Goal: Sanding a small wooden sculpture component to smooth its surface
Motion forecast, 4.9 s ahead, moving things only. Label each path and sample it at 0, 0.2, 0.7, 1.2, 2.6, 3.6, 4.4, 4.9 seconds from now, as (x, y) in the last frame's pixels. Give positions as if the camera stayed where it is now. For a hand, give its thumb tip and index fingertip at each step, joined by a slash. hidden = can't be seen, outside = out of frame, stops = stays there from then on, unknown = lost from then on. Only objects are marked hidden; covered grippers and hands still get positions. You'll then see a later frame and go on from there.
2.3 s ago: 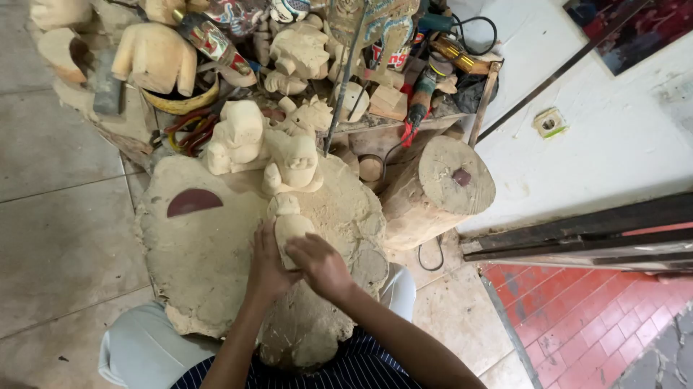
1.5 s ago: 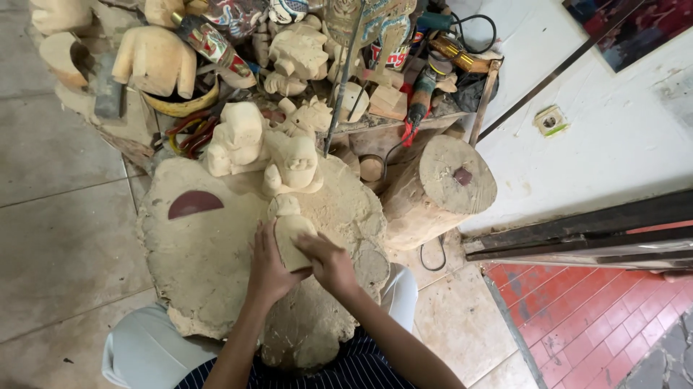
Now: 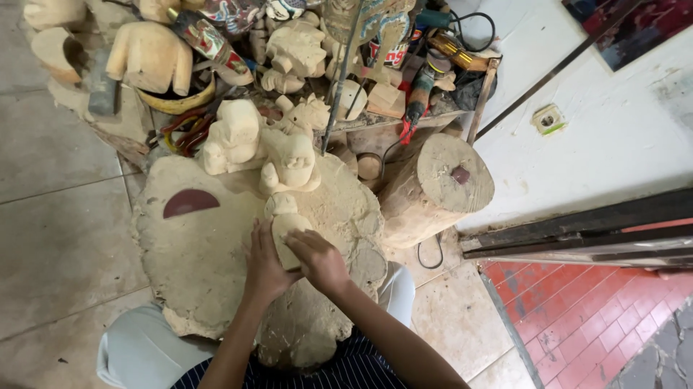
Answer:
folded piece of sandpaper: hidden hidden (276, 221) hidden hidden (320, 220) (304, 234) (316, 233)
right hand: (295, 247)/(285, 240) (287, 228)/(276, 224) (285, 230)/(275, 225) (312, 233)/(301, 226) (314, 232)/(305, 228) (326, 223)/(323, 216) (316, 249)/(303, 236) (324, 238)/(317, 227)

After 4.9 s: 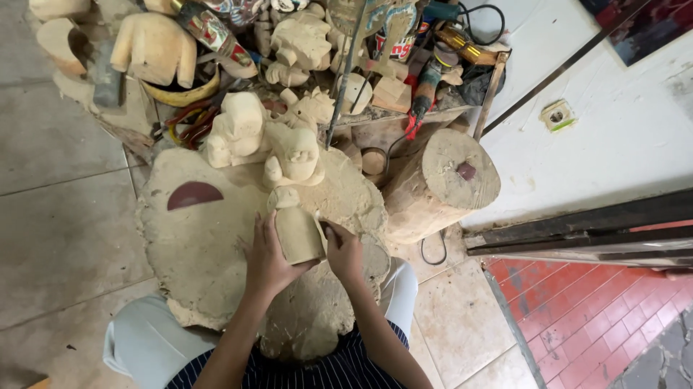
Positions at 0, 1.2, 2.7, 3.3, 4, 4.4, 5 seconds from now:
folded piece of sandpaper: (321, 226) (307, 214) (307, 233) (307, 224) (305, 213) hidden hidden
left hand: (319, 261)/(274, 209) (317, 266)/(292, 211) (315, 266)/(290, 214) (317, 261)/(289, 205) (318, 265)/(269, 203) stops
right hand: (329, 231)/(322, 220) (320, 235)/(307, 218) (320, 251)/(304, 239) (308, 228)/(295, 218) (310, 228)/(304, 210) (306, 228)/(294, 221) (317, 221)/(311, 219)

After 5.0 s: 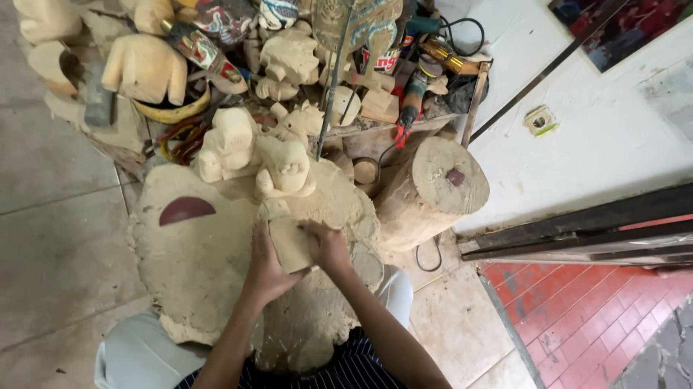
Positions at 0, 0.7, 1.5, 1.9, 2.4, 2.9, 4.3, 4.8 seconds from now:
right hand: (308, 233)/(303, 231) (312, 242)/(303, 231) (311, 235)/(301, 223) (314, 242)/(304, 230) (310, 235)/(300, 223) stops

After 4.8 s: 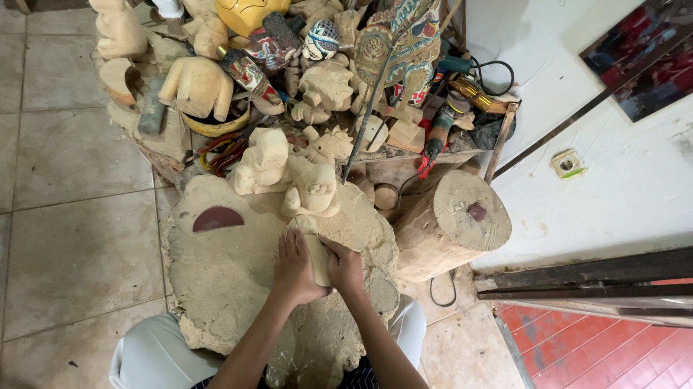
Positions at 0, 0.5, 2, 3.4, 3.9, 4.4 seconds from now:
right hand: (332, 251)/(321, 238) (332, 252)/(322, 239) (332, 251)/(325, 240) (322, 256)/(319, 253) (326, 256)/(312, 243) (317, 263)/(313, 247)

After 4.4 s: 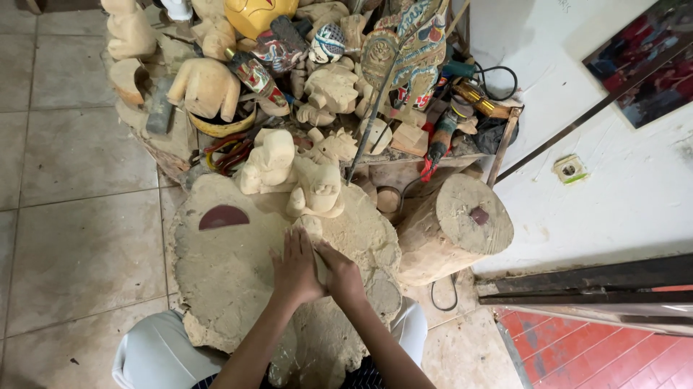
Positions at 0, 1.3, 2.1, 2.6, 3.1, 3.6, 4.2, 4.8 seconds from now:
right hand: (321, 262)/(317, 246) (327, 260)/(314, 246) (337, 274)/(323, 263) (334, 270)/(323, 259) (329, 251)/(322, 239) (331, 250)/(320, 241) (343, 255)/(329, 243) (340, 259)/(327, 246)

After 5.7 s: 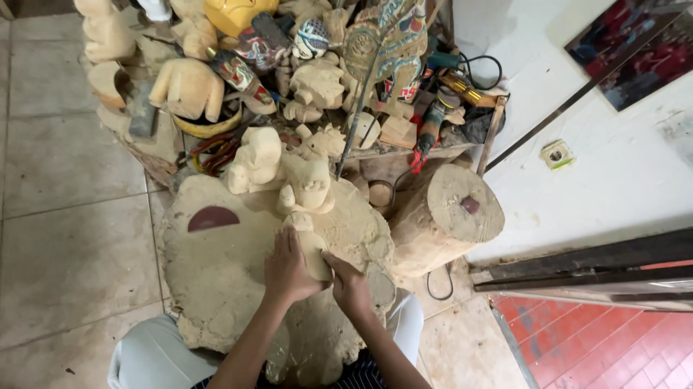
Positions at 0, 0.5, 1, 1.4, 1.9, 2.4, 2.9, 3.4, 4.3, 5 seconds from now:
folded piece of sandpaper: (324, 255) (321, 270) (317, 265) (322, 254) (314, 265) (320, 258) (323, 246) hidden hidden hidden
right hand: (337, 271)/(327, 254) (347, 283)/(325, 269) (335, 282)/(318, 268) (338, 266)/(325, 254) (337, 278)/(316, 267) (339, 267)/(321, 260) (334, 260)/(326, 247) (321, 256)/(316, 249) (326, 263)/(311, 251) (325, 243)/(314, 232)

